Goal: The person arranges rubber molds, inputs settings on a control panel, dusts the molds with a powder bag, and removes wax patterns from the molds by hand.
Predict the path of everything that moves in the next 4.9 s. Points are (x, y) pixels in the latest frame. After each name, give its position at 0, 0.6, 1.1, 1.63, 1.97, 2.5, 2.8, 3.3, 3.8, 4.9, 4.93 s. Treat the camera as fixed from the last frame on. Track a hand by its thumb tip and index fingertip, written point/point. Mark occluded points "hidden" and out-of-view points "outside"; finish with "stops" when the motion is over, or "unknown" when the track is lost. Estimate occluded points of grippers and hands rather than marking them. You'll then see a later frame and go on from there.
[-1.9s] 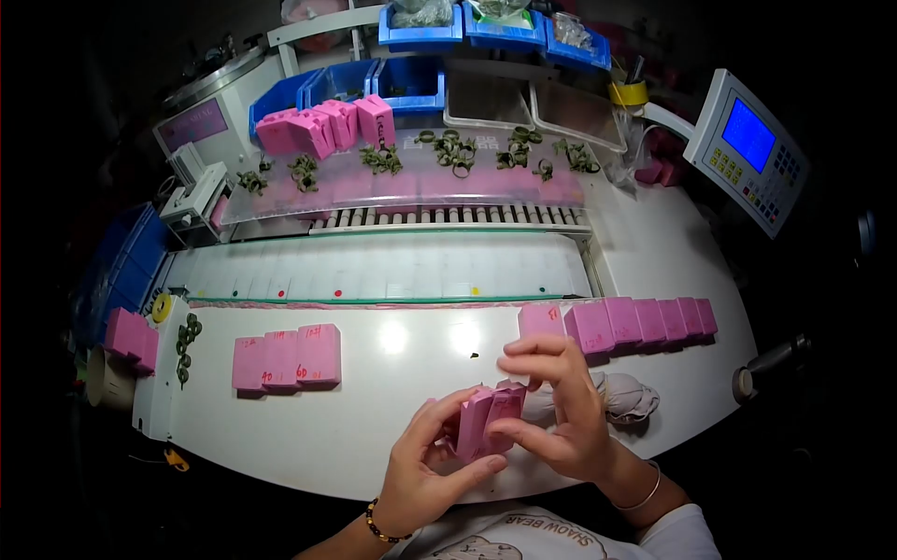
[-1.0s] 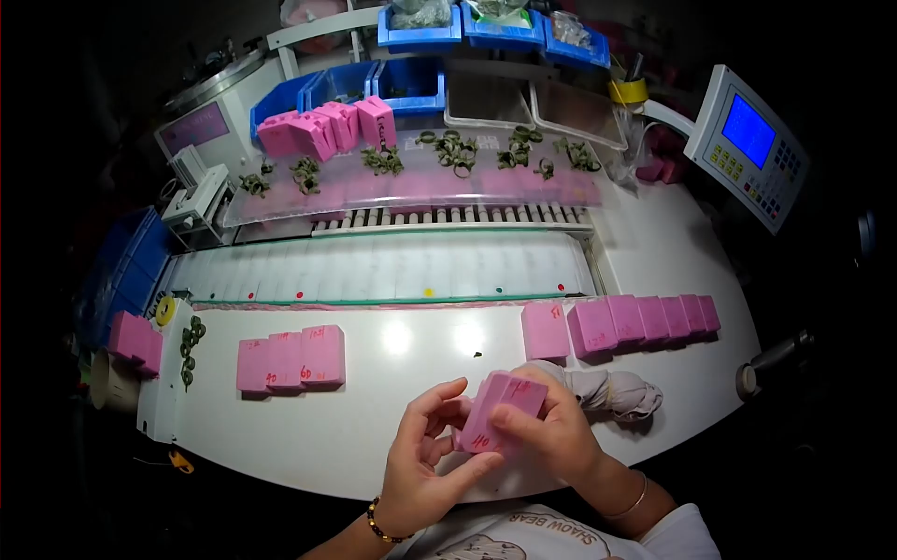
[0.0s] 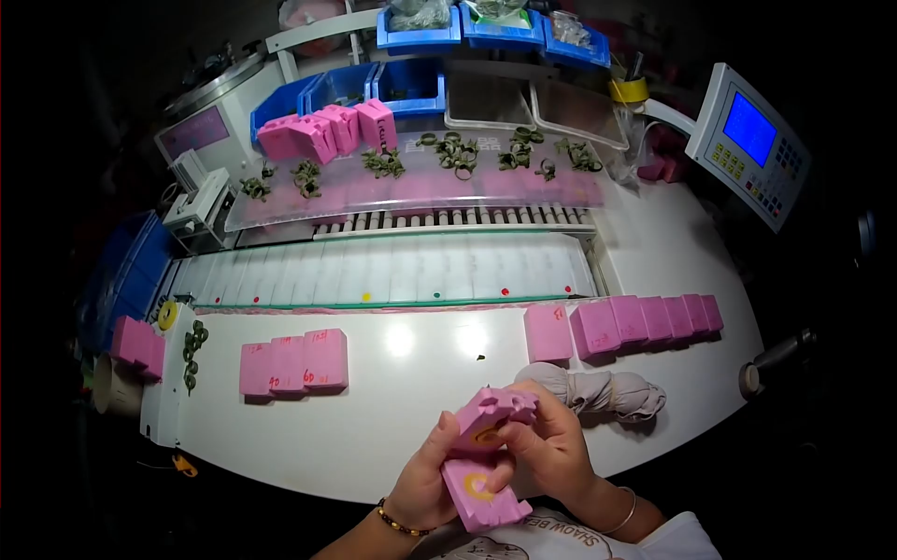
pink rubber mold: (486, 451) (498, 431) (498, 432) (503, 429) (364, 261) (297, 258) stops
pink rubber mold: (327, 358) (327, 358) (327, 358) (327, 358) (327, 358) (327, 358) (351, 368) (532, 410) (538, 438) (485, 448) (486, 447)
left hand: (441, 417)/(499, 424) (459, 425)/(478, 408) (473, 452)/(473, 410) (479, 470)/(484, 406) (376, 284)/(359, 265) (345, 355)/(335, 288) (369, 402)/(367, 330) (491, 455)/(484, 428) (512, 459)/(523, 460) (488, 477)/(469, 457) (487, 478)/(470, 458)
right hand: (495, 433)/(495, 407) (519, 421)/(499, 406) (491, 460)/(504, 424) (513, 450)/(505, 380) (499, 450)/(501, 385) (505, 451)/(496, 408) (491, 455)/(488, 397) (525, 440)/(516, 381) (520, 463)/(513, 394) (483, 474)/(489, 423) (483, 475)/(490, 422)

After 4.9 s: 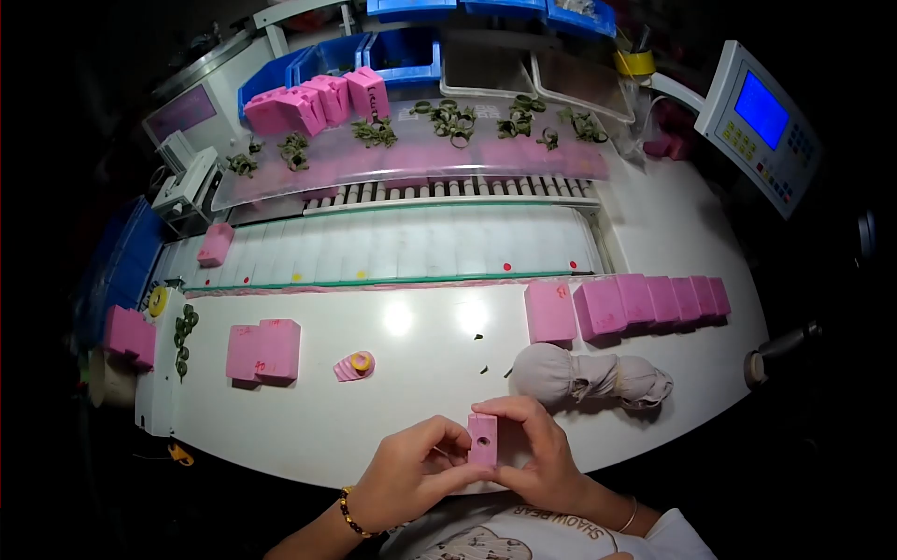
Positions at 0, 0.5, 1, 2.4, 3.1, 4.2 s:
pink rubber mold: (482, 440) (494, 440) (497, 433) (464, 433) (482, 460) (492, 456)
green wax ring pattern: hidden hidden hidden (446, 423) (471, 446) (490, 429)
left hand: (485, 469)/(466, 447) (475, 465)/(473, 445) (474, 466)/(470, 427) (398, 423)/(403, 393) (441, 399)/(454, 396) (471, 442)/(472, 427)
right hand: (480, 465)/(488, 409) (497, 464)/(497, 404) (489, 453)/(499, 395) (492, 471)/(475, 416) (473, 483)/(471, 444) (478, 463)/(486, 437)

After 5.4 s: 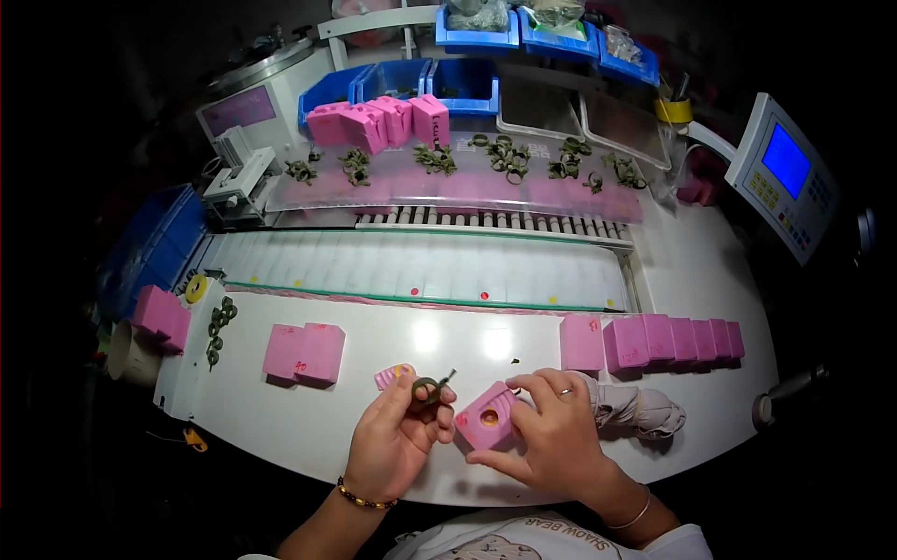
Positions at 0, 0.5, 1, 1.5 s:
pink rubber mold: (491, 419) (506, 396) (506, 396) (496, 419)
green wax ring pattern: (426, 391) (497, 416) (527, 421) (522, 337)
left hand: (397, 375)/(422, 397) (473, 407)/(496, 414) (535, 433)/(532, 418) (519, 358)/(507, 361)
right hand: (481, 452)/(516, 414) (524, 431)/(529, 420) (538, 433)/(543, 427) (514, 459)/(516, 406)

